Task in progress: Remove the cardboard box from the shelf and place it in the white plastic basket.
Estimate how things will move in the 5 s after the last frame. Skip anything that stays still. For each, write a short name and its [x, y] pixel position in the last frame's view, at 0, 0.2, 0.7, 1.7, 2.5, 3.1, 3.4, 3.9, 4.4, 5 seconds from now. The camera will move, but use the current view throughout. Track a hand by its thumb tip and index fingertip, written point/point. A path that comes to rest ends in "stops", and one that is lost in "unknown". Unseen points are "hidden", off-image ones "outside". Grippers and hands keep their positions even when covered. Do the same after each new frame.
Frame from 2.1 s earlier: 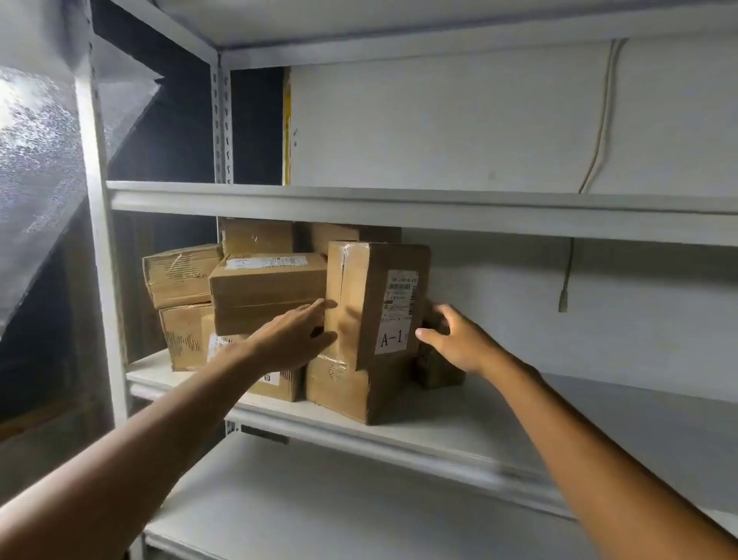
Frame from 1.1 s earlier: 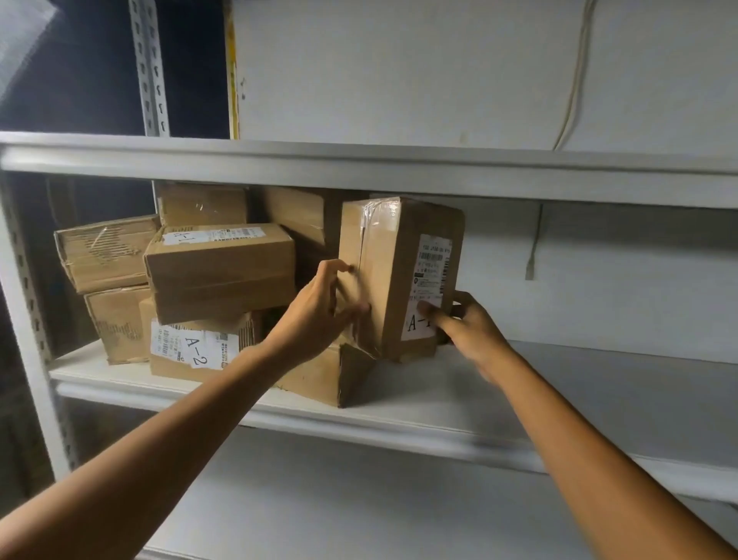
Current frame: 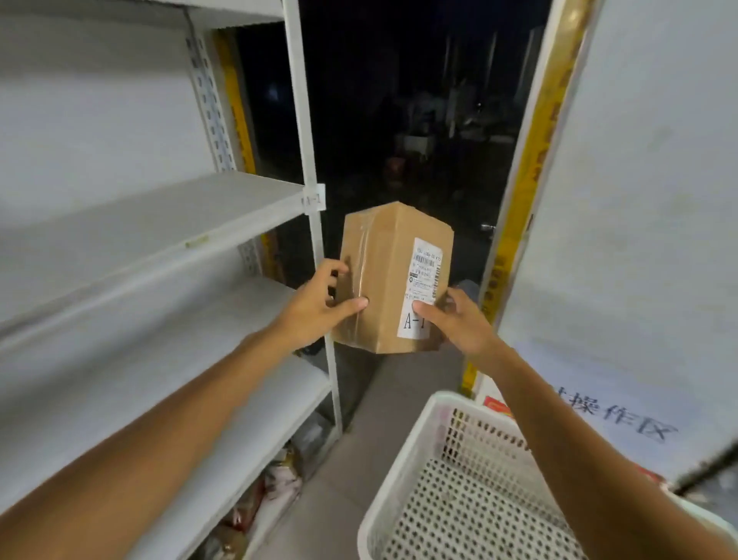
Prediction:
cardboard box with clear tape and A-1 label: [394, 277] [440, 316] [468, 420] [444, 484] [438, 490] stops
left hand: [369, 299]/[352, 269] [419, 333]/[402, 303] [456, 431]/[441, 393] [437, 526]/[439, 483] [433, 436]/[441, 418] [210, 334]/[211, 294] outside unknown
right hand: [412, 301]/[423, 293] [459, 343]/[464, 341] [485, 445]/[491, 450] [447, 512]/[464, 494] [459, 442]/[472, 428] [263, 306]/[269, 271] [20, 308]/[38, 250] outside outside outside

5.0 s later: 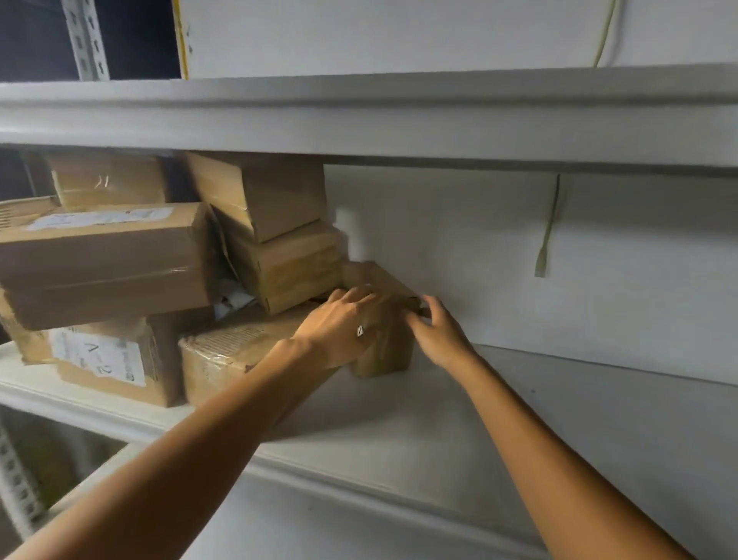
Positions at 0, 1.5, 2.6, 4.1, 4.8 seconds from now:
narrow cardboard box with brown tape: [384, 323] [453, 346] hidden hidden hidden
left hand: [372, 329]/[387, 287] [432, 388]/[427, 307] unknown
right hand: [400, 309]/[414, 293] [459, 366]/[470, 333] unknown

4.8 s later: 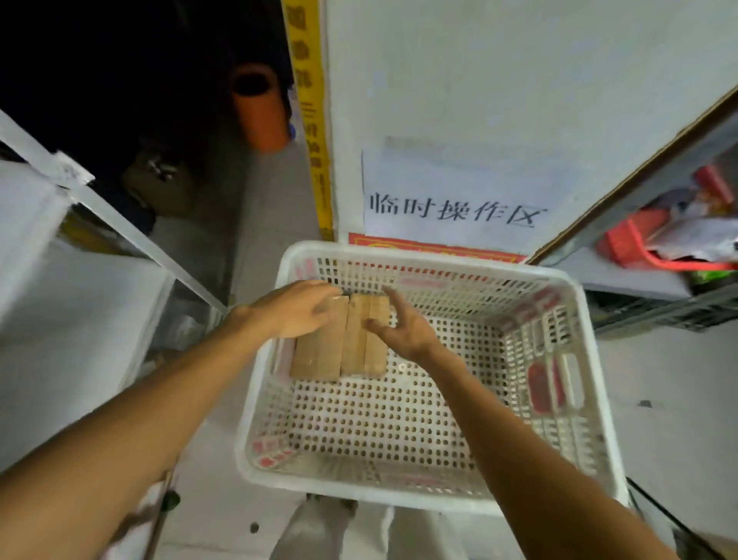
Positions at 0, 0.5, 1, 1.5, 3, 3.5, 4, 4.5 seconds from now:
left hand: [334, 312]/[342, 288] outside unknown
right hand: [363, 319]/[382, 286] outside unknown

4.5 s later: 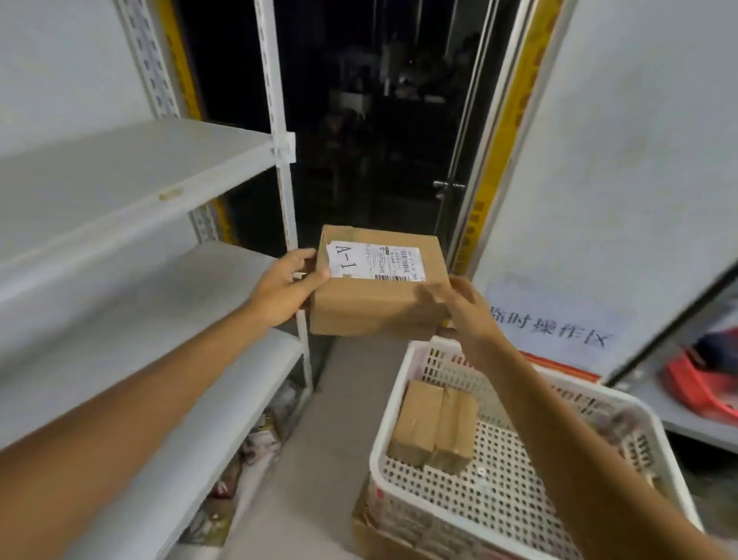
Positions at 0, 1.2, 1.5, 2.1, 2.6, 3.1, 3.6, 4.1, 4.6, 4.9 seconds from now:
wide cardboard box with A-1 label: [378, 281] [542, 438] [521, 439] [514, 454] [505, 441] [497, 447] [497, 447] hidden hidden hidden
left hand: [330, 266]/[324, 250] [523, 451]/[524, 408] [503, 447]/[506, 413] [485, 463]/[496, 437] [485, 463]/[514, 454] [490, 396]/[500, 382] [363, 264]/[365, 239] outside unknown
right hand: [427, 283]/[434, 279] [573, 454]/[580, 448] [548, 452]/[557, 449] [538, 464]/[551, 461] [535, 464]/[547, 449] [520, 403]/[530, 395] [420, 255]/[416, 244] outside unknown

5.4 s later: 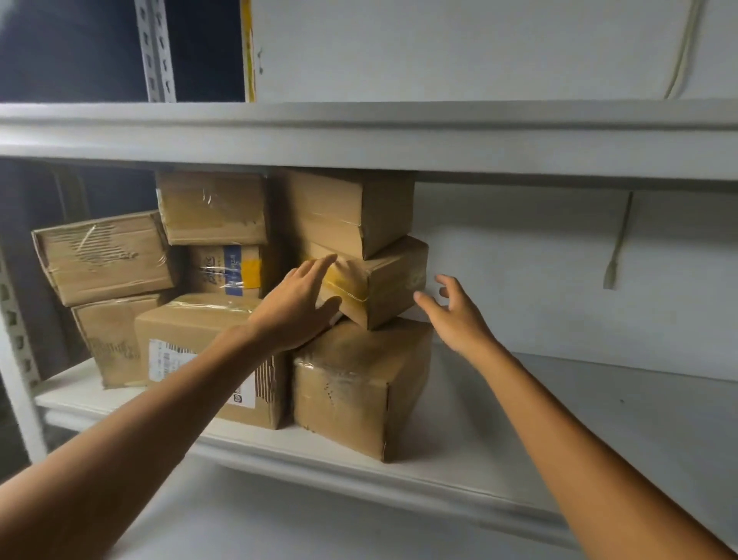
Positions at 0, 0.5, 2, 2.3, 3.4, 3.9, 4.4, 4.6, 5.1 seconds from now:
plain cardboard box: [348, 212] [348, 212] [377, 221] [387, 223] outside hidden hidden hidden hidden
cardboard box with yellow tape: [369, 281] [373, 282] [392, 309] stops
left hand: [342, 296]/[339, 247] [377, 287]/[355, 274] [397, 279]/[329, 211] [384, 273]/[330, 202] outside unknown
right hand: [416, 288]/[434, 273] [401, 253]/[416, 247] [429, 268]/[457, 260] [418, 256]/[436, 242] outside unknown

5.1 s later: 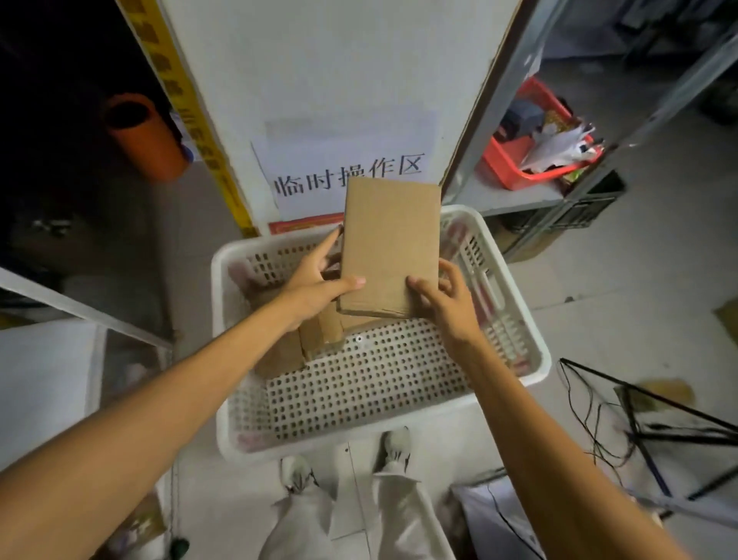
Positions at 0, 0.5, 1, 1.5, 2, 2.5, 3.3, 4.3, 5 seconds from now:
plain cardboard box: [391, 246] [445, 265] [453, 263] [434, 273] [433, 282] [446, 278] hidden hidden hidden
left hand: [365, 281]/[335, 228] [425, 296]/[396, 258] [438, 294]/[412, 268] [425, 301]/[421, 282] [417, 318]/[420, 296] [340, 291]/[341, 276] unknown
right hand: [409, 280]/[425, 265] [455, 287]/[460, 280] [425, 304]/[457, 265] [417, 312]/[433, 280] [426, 318]/[430, 292] [382, 291]/[389, 274] unknown

